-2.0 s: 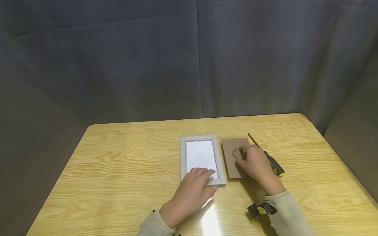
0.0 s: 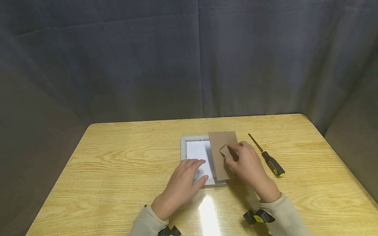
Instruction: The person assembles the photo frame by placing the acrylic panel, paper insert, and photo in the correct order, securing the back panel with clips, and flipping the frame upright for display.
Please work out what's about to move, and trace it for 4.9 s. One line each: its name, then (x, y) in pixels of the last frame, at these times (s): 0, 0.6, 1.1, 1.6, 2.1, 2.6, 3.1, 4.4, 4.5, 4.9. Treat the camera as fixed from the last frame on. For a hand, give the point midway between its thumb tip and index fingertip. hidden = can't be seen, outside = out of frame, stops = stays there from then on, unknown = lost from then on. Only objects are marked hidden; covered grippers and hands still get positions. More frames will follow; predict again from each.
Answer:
light gray photo frame: (202, 160) (202, 160) (202, 160) (203, 161) (204, 162) (207, 166) (209, 168) stops
brown back panel with stand: (227, 155) (224, 157) (222, 158) (219, 160) (214, 163) (209, 166) stops
left hand: (206, 166) (202, 162) (193, 160) (190, 165) (192, 167) (195, 172) (196, 174) stops
right hand: (226, 149) (223, 150) (222, 151) (219, 153) (214, 155) (209, 159) (209, 161) (207, 162) stops

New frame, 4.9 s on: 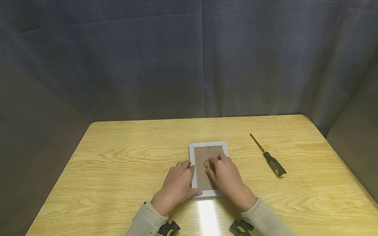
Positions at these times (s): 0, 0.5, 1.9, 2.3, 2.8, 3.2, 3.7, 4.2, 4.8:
light gray photo frame: (210, 169) (211, 169) (204, 162) (204, 161) (205, 161) (204, 162) (205, 162) (204, 162) hidden
brown back panel with stand: (210, 168) (211, 168) (204, 161) (204, 161) (204, 161) (204, 161) (204, 161) (204, 161) hidden
left hand: (198, 176) (198, 176) (191, 167) stops
right hand: (208, 163) (208, 164) (230, 146) (242, 142) (250, 143) (257, 145) (260, 151) (262, 154) (259, 145)

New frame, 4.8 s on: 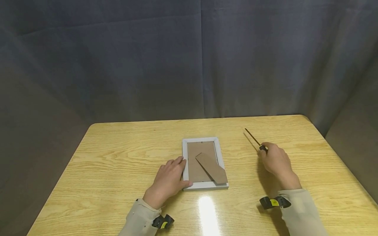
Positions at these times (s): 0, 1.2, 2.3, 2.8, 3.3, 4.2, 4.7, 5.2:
black and yellow screwdriver: (264, 149) (251, 142) (233, 148) (222, 156) (214, 162) (219, 159) (221, 159) (223, 159)
right hand: (258, 146) (245, 137) (227, 143) (217, 151) (209, 158) (214, 153) (216, 154) (217, 153)

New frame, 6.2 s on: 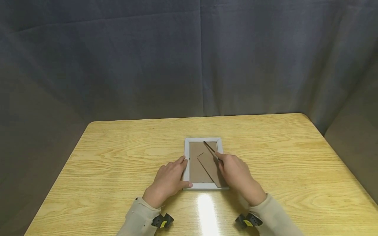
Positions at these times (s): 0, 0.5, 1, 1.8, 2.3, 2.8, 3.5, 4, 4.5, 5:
black and yellow screwdriver: (220, 160) (220, 160) (220, 160) (220, 160) (222, 160) (223, 160) (223, 157) (222, 156) (210, 167) (210, 169)
right hand: (217, 155) (217, 156) (217, 157) (217, 157) (217, 155) (217, 155) (217, 153) (216, 152) (206, 162) (207, 164)

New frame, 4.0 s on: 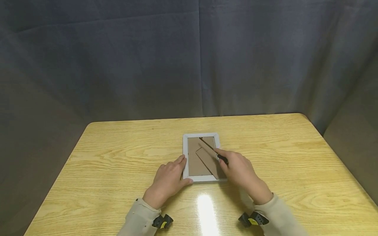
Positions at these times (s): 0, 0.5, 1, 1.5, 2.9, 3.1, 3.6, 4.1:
black and yellow screwdriver: (221, 156) (209, 167) (209, 169) stops
right hand: (215, 152) (206, 163) (206, 164) stops

